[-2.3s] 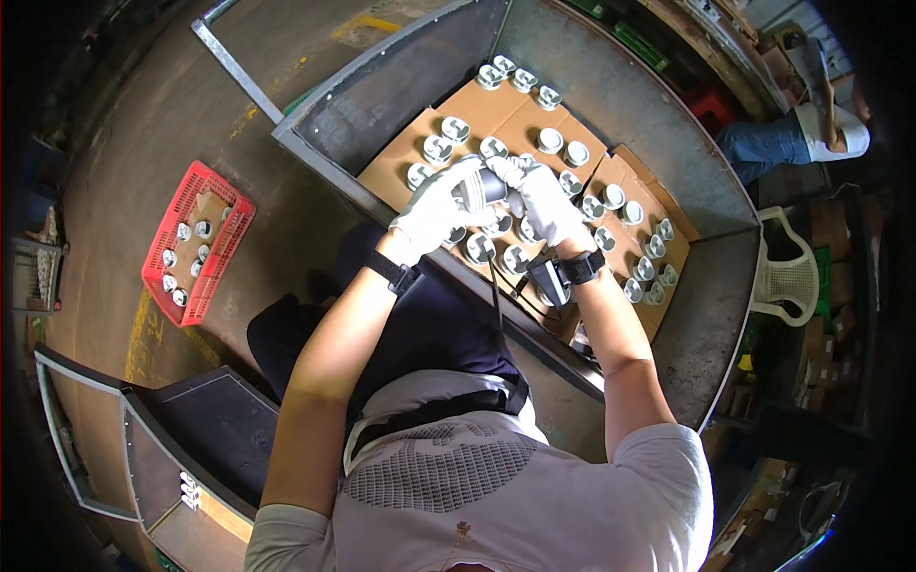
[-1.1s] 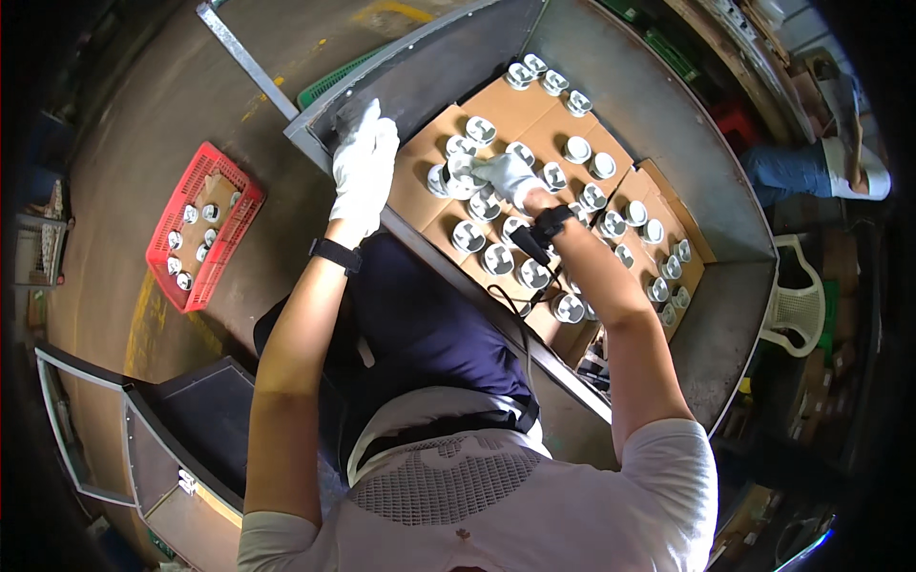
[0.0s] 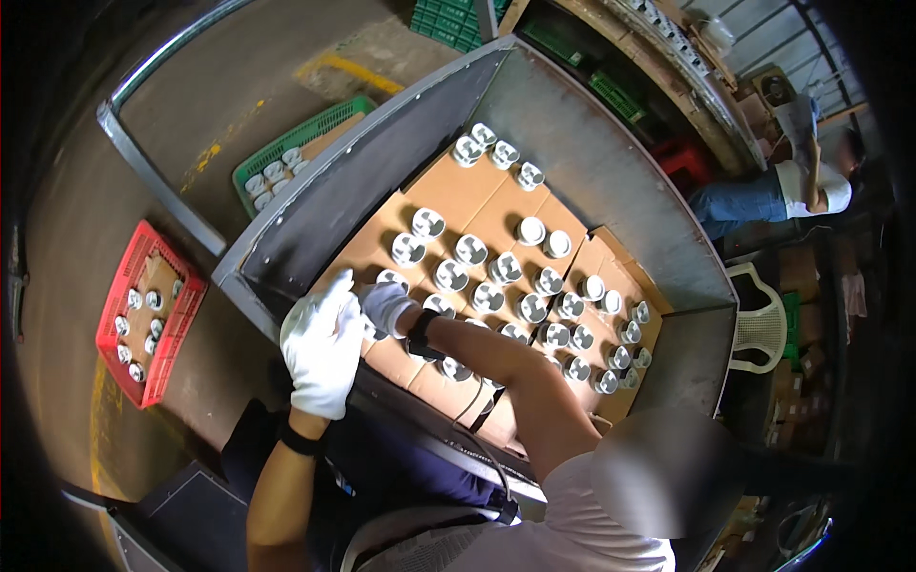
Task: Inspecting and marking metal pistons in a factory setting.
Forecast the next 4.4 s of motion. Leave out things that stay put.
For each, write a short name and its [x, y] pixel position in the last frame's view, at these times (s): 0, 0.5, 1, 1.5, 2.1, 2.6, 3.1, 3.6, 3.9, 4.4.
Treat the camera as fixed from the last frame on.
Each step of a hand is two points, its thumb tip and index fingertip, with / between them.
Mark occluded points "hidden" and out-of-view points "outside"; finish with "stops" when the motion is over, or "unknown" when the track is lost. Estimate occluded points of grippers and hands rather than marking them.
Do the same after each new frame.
silver metal piston: [530, 176] [530, 176] [530, 176] [540, 174] [529, 172] [517, 186] [535, 262] [518, 354] [496, 361] [500, 366]
left hand: [348, 308]/[347, 280] [350, 322]/[360, 288] [331, 342]/[348, 310] [345, 344]/[358, 313] [338, 344]/[354, 305] [354, 322]/[363, 300] [363, 289]/[362, 267] [500, 355]/[498, 310] [499, 370]/[501, 331] [508, 378]/[520, 340]
right hand: [374, 311]/[373, 309] [559, 152]/[560, 153] [519, 190]/[531, 166] [527, 182]/[530, 175] [533, 169]/[526, 171] [521, 215]/[522, 212] [541, 268]/[539, 266] [522, 313]/[512, 315] [504, 306]/[495, 312] [500, 324]/[490, 314]

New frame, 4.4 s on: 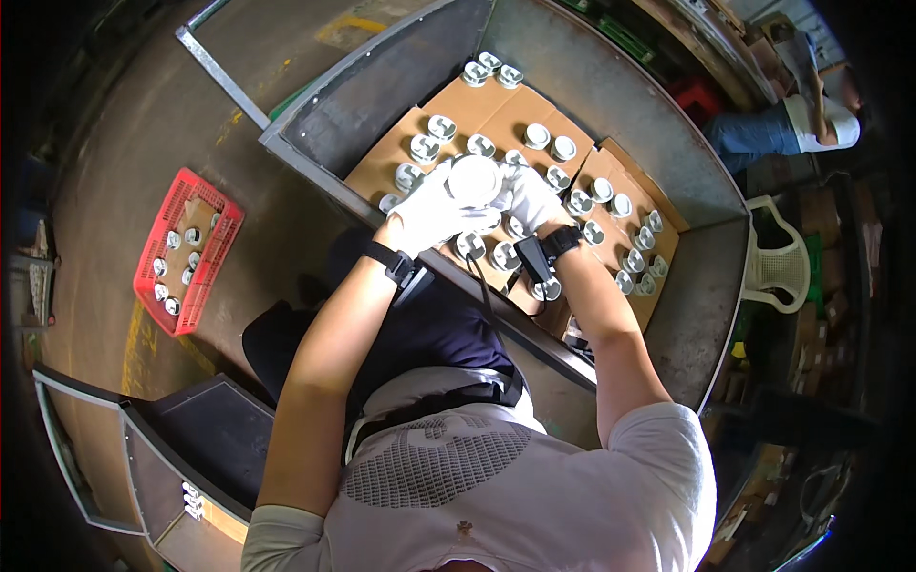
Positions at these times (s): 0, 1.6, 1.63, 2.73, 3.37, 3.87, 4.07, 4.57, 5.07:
silver metal piston: [474, 182] [458, 177] [459, 176] [449, 168] [439, 170] [440, 187] [454, 182] [463, 105] [459, 117]
left hand: [489, 209]/[500, 181] [493, 207]/[474, 154] [487, 202]/[472, 154] [457, 187]/[457, 161] [472, 186]/[469, 167] [471, 196]/[449, 149] [443, 151]/[467, 148] [443, 177]/[455, 166] [323, 118]/[316, 90]
right hand: [488, 186]/[479, 180] [503, 146]/[492, 158] [505, 148]/[494, 160] [504, 167]/[502, 176] [492, 150]/[494, 149] [492, 168]/[487, 159] [476, 183]/[471, 171] [498, 125]/[494, 132] [482, 147]/[485, 157]

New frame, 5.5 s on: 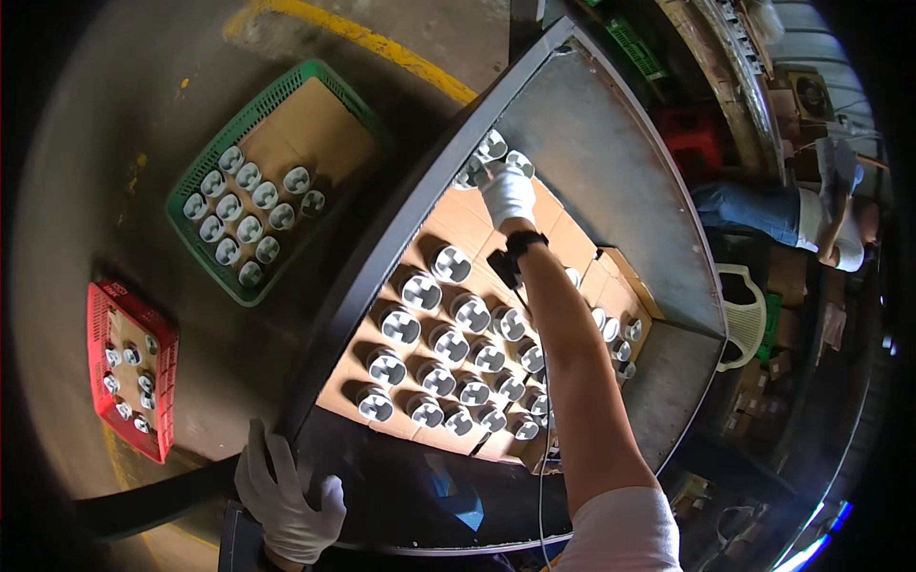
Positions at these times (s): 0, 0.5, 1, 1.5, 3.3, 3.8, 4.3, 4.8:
silver metal piston: [520, 164] [520, 164] [520, 164] [520, 164] [501, 408] [506, 519] [510, 511] [500, 507]
silver metal piston: [469, 173] [483, 206] [495, 236] [504, 262] [508, 270] stops
silver metal piston: [491, 144] [501, 173] [511, 202] [519, 229] stops
left hand: [325, 483]/[274, 432] [331, 484]/[277, 438] [339, 484]/[282, 435] [330, 479]/[275, 432] [324, 496]/[283, 492] [503, 524]/[511, 500] [508, 510]/[516, 490] [491, 483]/[513, 471]
right hand: [488, 175]/[497, 173] [486, 157]/[489, 148] [512, 159]/[512, 157] [518, 252]/[527, 240] [518, 386]/[502, 371] [508, 452]/[500, 448] [512, 459]/[504, 455] [514, 477]/[503, 464]

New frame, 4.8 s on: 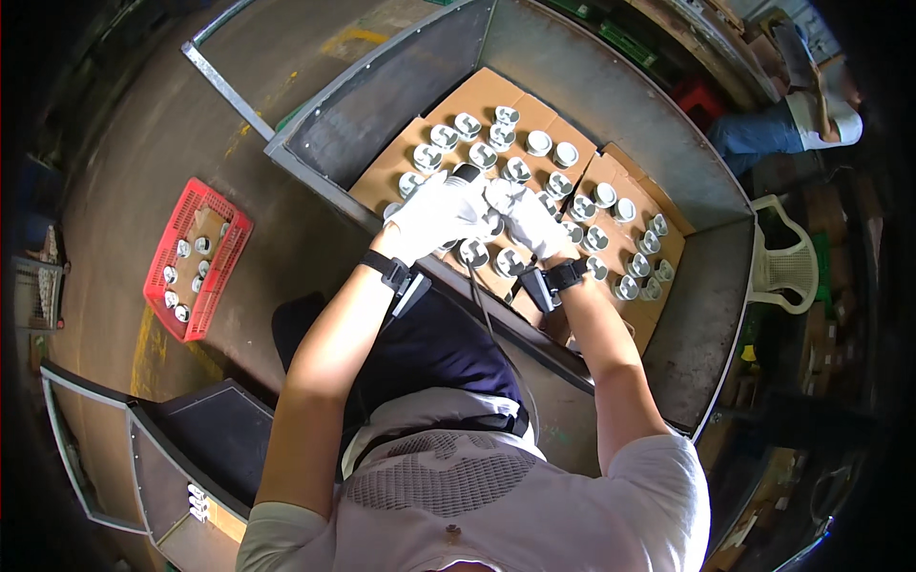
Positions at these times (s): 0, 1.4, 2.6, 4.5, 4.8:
silver metal piston: [465, 183] [463, 188] [375, 183] [367, 195] [367, 195]
silver metal piston: [501, 136] [501, 136] [501, 136] [496, 136] [497, 161]
left hand: [474, 229]/[490, 195] [487, 217]/[488, 188] [339, 154]/[342, 135] [345, 165]/[350, 144] [350, 156]/[355, 140]
right hand: [490, 198]/[482, 197] [524, 169]/[512, 179] [385, 179]/[387, 178] [507, 148]/[502, 145] [510, 189]/[506, 172]

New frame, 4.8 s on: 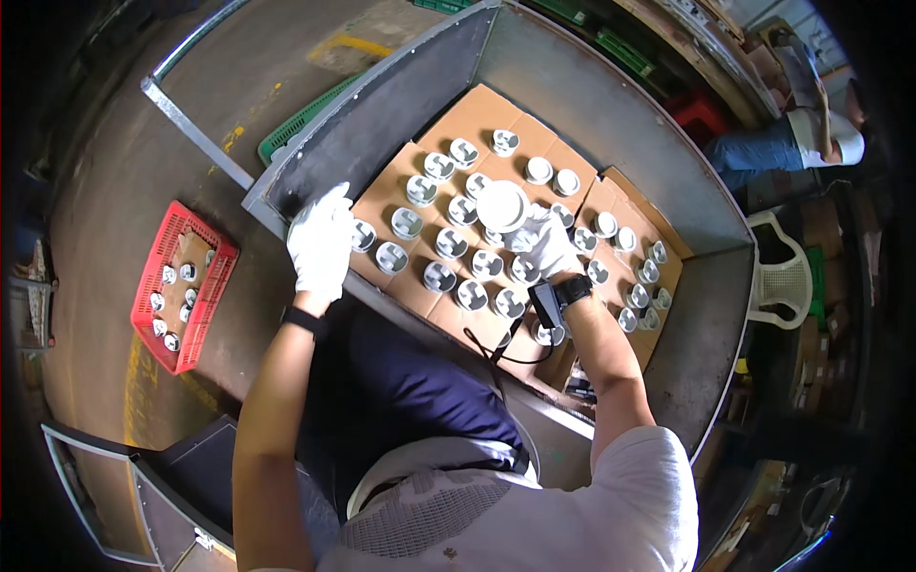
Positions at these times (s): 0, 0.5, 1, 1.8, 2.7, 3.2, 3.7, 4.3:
silver metal piston: [502, 206] [514, 243] [484, 252] [468, 247] [455, 254] [483, 252] [490, 219] [547, 174]
left hand: [342, 207]/[346, 188] [467, 262]/[464, 230] [492, 294]/[502, 252] [491, 276]/[502, 232] [473, 268]/[471, 237] [460, 239]/[466, 214] [395, 235]/[390, 208] [413, 244]/[413, 221]
right hand: [514, 233]/[510, 214] [523, 261]/[520, 244] [510, 250]/[496, 241] [500, 263]/[497, 253] [533, 231]/[518, 224] [496, 259]/[499, 240] [505, 224]/[497, 224] [558, 175]/[561, 176]

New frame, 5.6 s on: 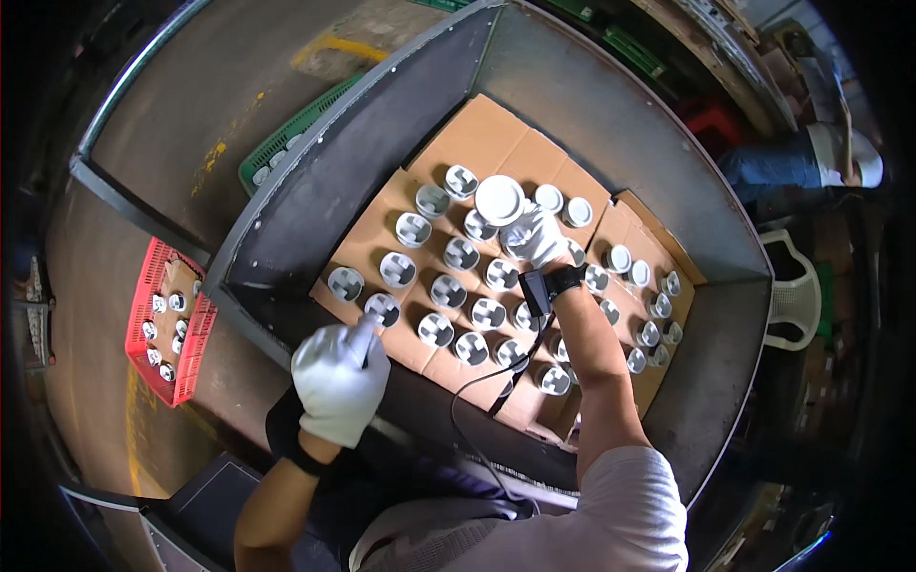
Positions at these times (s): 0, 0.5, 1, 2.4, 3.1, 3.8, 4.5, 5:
silver metal piston: [499, 200] [520, 283] [480, 374] [475, 413] [434, 394] [471, 334] [418, 216] hidden
left hand: [370, 339]/[370, 321] [374, 309]/[375, 290] [493, 378]/[477, 303] [489, 404]/[480, 331] [461, 383]/[434, 330] [432, 332]/[417, 282] [411, 343]/[402, 312] [452, 344]/[444, 326]
right hand: [513, 229]/[507, 220] [535, 290]/[530, 278] [504, 361]/[496, 345] [487, 368]/[486, 362] [552, 319]/[529, 310] [494, 356]/[492, 345] [437, 219]/[434, 221] [461, 349]/[467, 337]

